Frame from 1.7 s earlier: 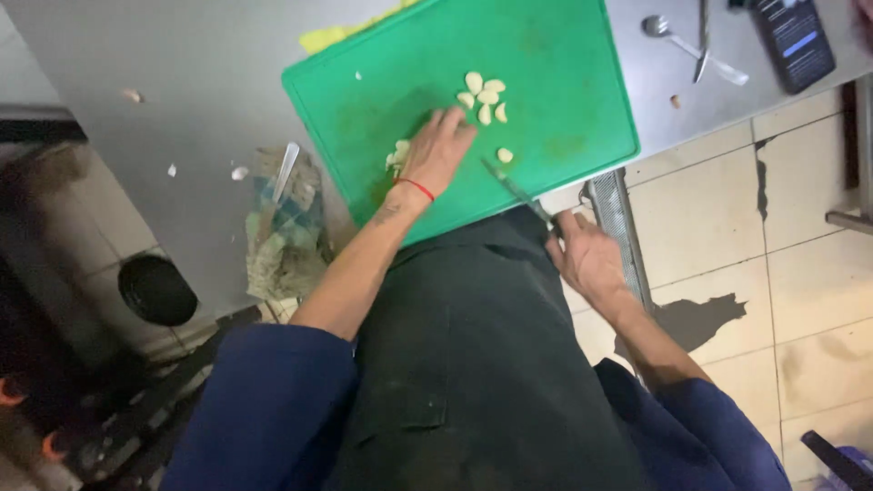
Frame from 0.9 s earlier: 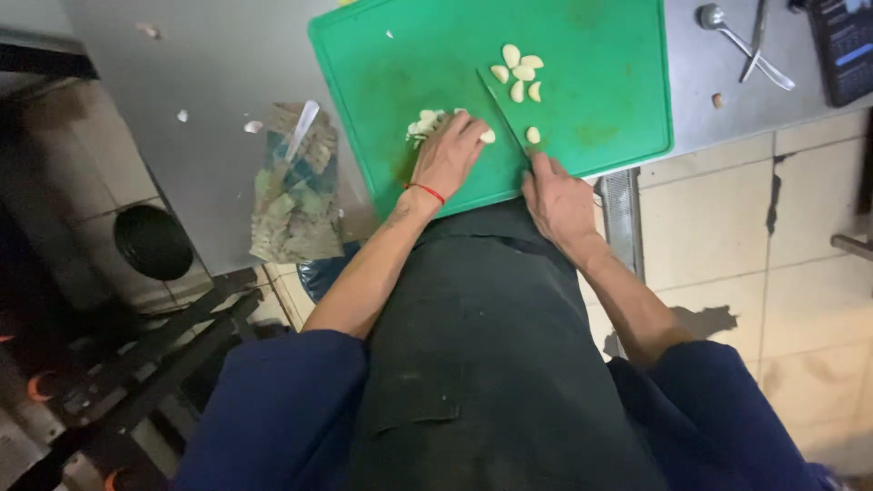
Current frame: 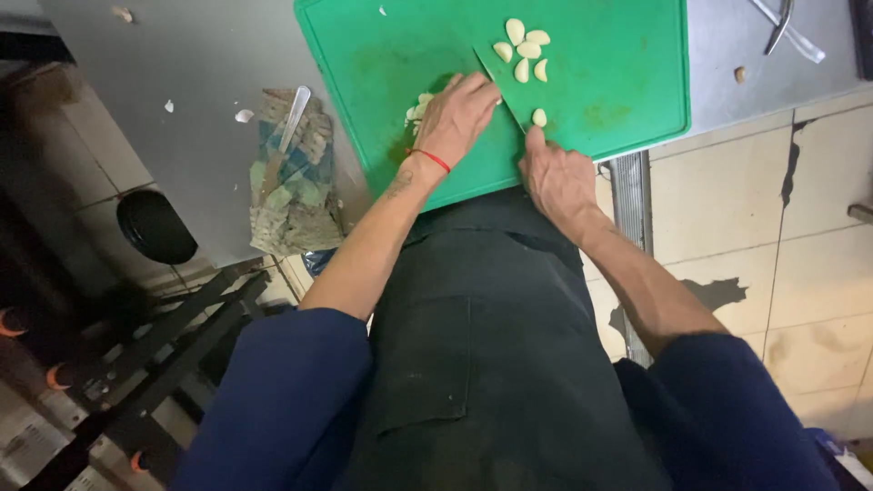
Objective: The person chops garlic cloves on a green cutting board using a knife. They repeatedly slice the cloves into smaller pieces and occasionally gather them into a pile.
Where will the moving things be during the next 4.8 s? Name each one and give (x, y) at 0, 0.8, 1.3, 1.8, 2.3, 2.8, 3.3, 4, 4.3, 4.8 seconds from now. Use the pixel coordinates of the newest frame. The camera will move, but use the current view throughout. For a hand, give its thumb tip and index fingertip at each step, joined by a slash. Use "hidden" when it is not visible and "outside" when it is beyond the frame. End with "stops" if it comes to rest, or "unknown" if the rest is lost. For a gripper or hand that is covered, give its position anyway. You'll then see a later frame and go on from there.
kitchen knife: (511, 112) (522, 138) (517, 130) (518, 138) (517, 134) (518, 140) (515, 133) (514, 144) (503, 124) (508, 132)
right hand: (524, 160)/(536, 140) (535, 186)/(547, 179) (530, 176)/(541, 171) (535, 185)/(546, 184) (529, 182)/(539, 171) (531, 183)/(542, 181) (526, 181)/(540, 176) (527, 190)/(540, 185) (514, 171)/(524, 162) (517, 178)/(528, 164)

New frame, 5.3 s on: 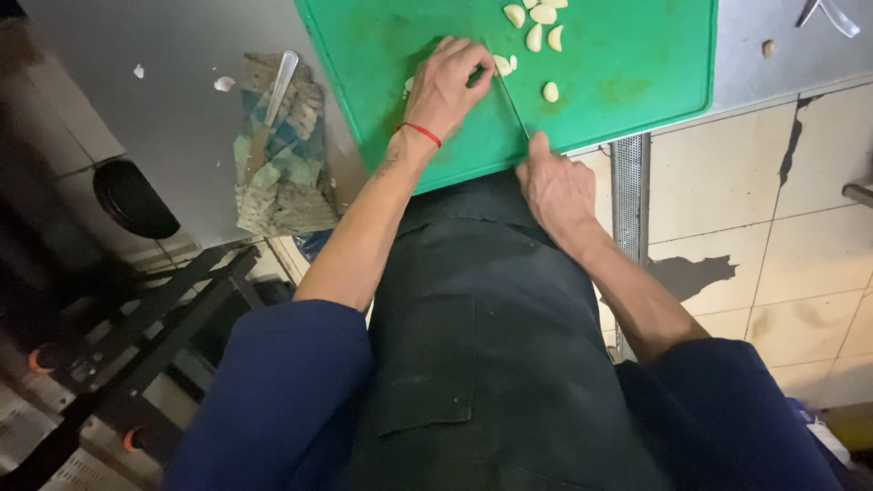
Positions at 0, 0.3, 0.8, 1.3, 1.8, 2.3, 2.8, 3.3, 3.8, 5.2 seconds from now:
kitchen knife: (518, 115) (517, 115) (518, 119) (515, 116) (512, 115) (547, 111) (530, 123) (537, 111) (525, 107) (519, 97)
peeled garlic clove: (502, 65) (500, 64) (499, 63) (499, 63) (498, 63) (498, 63) (496, 78) (493, 82) (493, 73) (495, 69)
left hand: (487, 71)/(484, 73) (487, 70)/(484, 71) (485, 69)/(481, 73) (485, 67)/(481, 73) (483, 67)/(479, 74) (476, 77)/(491, 53) (492, 96)/(492, 78) (491, 89)/(489, 78) (495, 85)/(490, 77) (485, 78)/(486, 80)
right hand: (528, 164)/(538, 150) (530, 161)/(539, 160) (529, 168)/(542, 167) (525, 165)/(536, 155) (525, 162)/(536, 160) (551, 162)/(564, 168) (542, 163)/(554, 166) (547, 150)/(562, 157) (534, 150)/(551, 153) (532, 140)/(545, 143)

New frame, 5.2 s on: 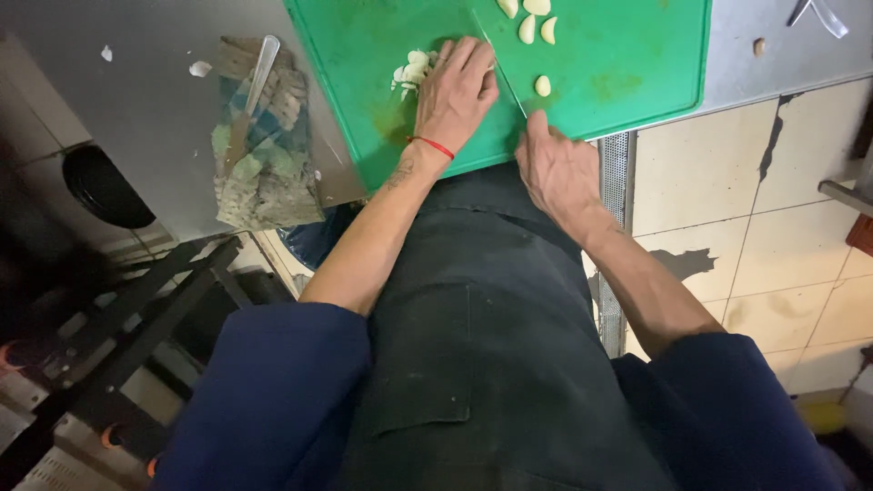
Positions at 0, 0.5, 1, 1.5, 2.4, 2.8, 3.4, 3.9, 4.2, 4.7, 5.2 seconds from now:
kitchen knife: (513, 93) (535, 90) (533, 102) (532, 105) (515, 91) (528, 118) (531, 123) (523, 113) (531, 123) (532, 133) (519, 111)
peeled garlic clove: (490, 63) (492, 58) (505, 68) (504, 81) (508, 79) (512, 77) (513, 80) (511, 74) stops
left hand: (480, 72)/(481, 74) (490, 68)/(486, 62) (500, 84)/(505, 63) (497, 89)/(498, 83) (502, 81)/(500, 83) stops
right hand: (526, 136)/(539, 140) (542, 135)/(554, 137) (539, 146)/(554, 148) (539, 149)/(548, 138) (533, 141)/(540, 134) (539, 168)/(555, 162) (547, 171)/(558, 166) (537, 160)/(548, 146) (544, 168)/(556, 164) (543, 184)/(560, 179) (532, 160)/(542, 150)

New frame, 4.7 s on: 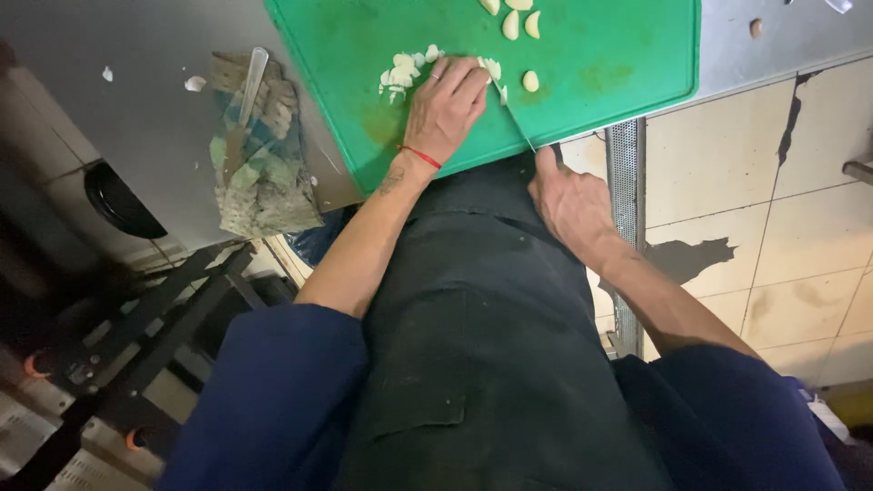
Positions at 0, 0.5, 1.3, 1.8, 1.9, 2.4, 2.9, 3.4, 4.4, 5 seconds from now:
kitchen knife: (520, 128) (505, 107) (506, 115) (502, 108) (498, 102) (513, 124) (504, 115) (508, 120) (500, 110) (507, 125)
right hand: (533, 180)/(550, 174) (522, 156)/(530, 145) (517, 163)/(528, 146) (519, 156)/(528, 146) (515, 151)/(524, 137) (533, 169)/(540, 169) (519, 165)/(529, 142) (524, 164)/(533, 165) (518, 162)/(529, 157) (520, 176)/(529, 166)

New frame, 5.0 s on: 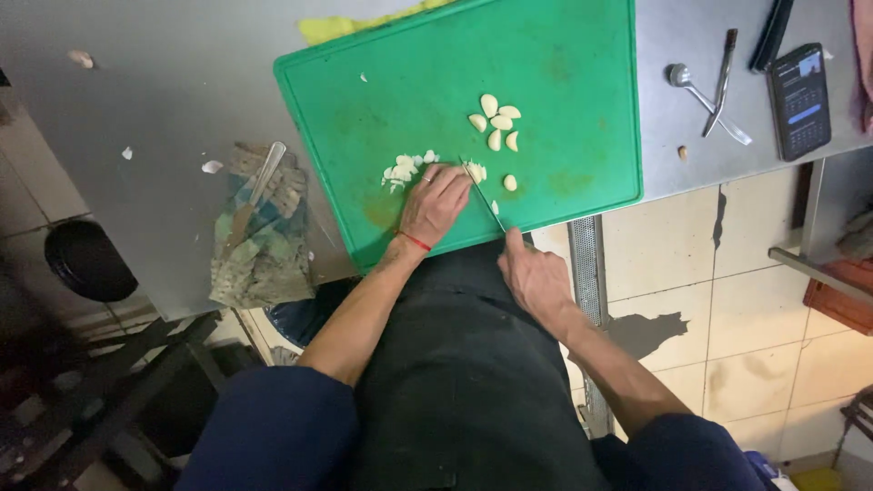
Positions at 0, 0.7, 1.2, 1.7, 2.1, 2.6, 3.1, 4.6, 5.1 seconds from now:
kitchen knife: (492, 214) (477, 195) (489, 216) (491, 220) (482, 210) (485, 219) (510, 232) (495, 228) (555, 240)
peeled garlic clove: (473, 172) (473, 173) (473, 172) (472, 174) (473, 175) (471, 174) (475, 171) (422, 187) (416, 187)
left hand: (469, 183)/(472, 180) (465, 182)/(469, 180) (463, 183)/(467, 182) (461, 183)/(465, 184) (464, 185)/(465, 184) (460, 185)/(460, 188) (469, 211)/(482, 206) (400, 193)/(408, 187) (495, 207)/(505, 182)
right hand: (504, 258)/(512, 249) (490, 237)/(495, 228) (504, 259)/(509, 253) (507, 263)/(512, 258) (495, 250)/(498, 246) (499, 264)/(504, 257) (541, 270)/(544, 261) (515, 269)/(526, 258) (562, 280)/(578, 281)

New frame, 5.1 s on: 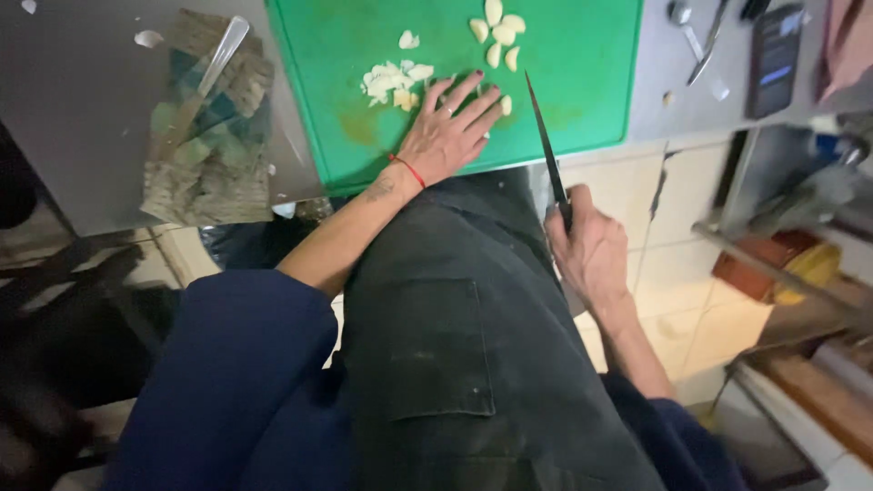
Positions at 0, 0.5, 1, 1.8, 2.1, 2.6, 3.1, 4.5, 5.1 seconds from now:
kitchen knife: (552, 166) (606, 127) (622, 113) (513, 142) (506, 144) (538, 143) (519, 132) (490, 127) (487, 122)
peeled garlic clove: (479, 29) (479, 29) (479, 29) (479, 29) (479, 29) (479, 29) (456, 86) (473, 83) (474, 83)
pile of garlic slices: (391, 83) (403, 52) (400, 81) (387, 83) (382, 84) (386, 83) stops
left hand: (487, 133)/(503, 104) (410, 71)/(410, 58) (421, 89)/(418, 80) (444, 74)/(450, 50) (447, 89)/(449, 77) (415, 75)/(430, 43) (456, 90)/(451, 82) (463, 87)/(468, 88) (465, 86)/(469, 87)
right hand: (555, 208)/(569, 211) (622, 170)/(636, 159) (642, 152)/(656, 143) (522, 190)/(535, 184) (518, 182)/(526, 160) (569, 180)/(579, 173) (530, 167)/(531, 158) (506, 170)/(515, 171) (499, 167)/(508, 162)

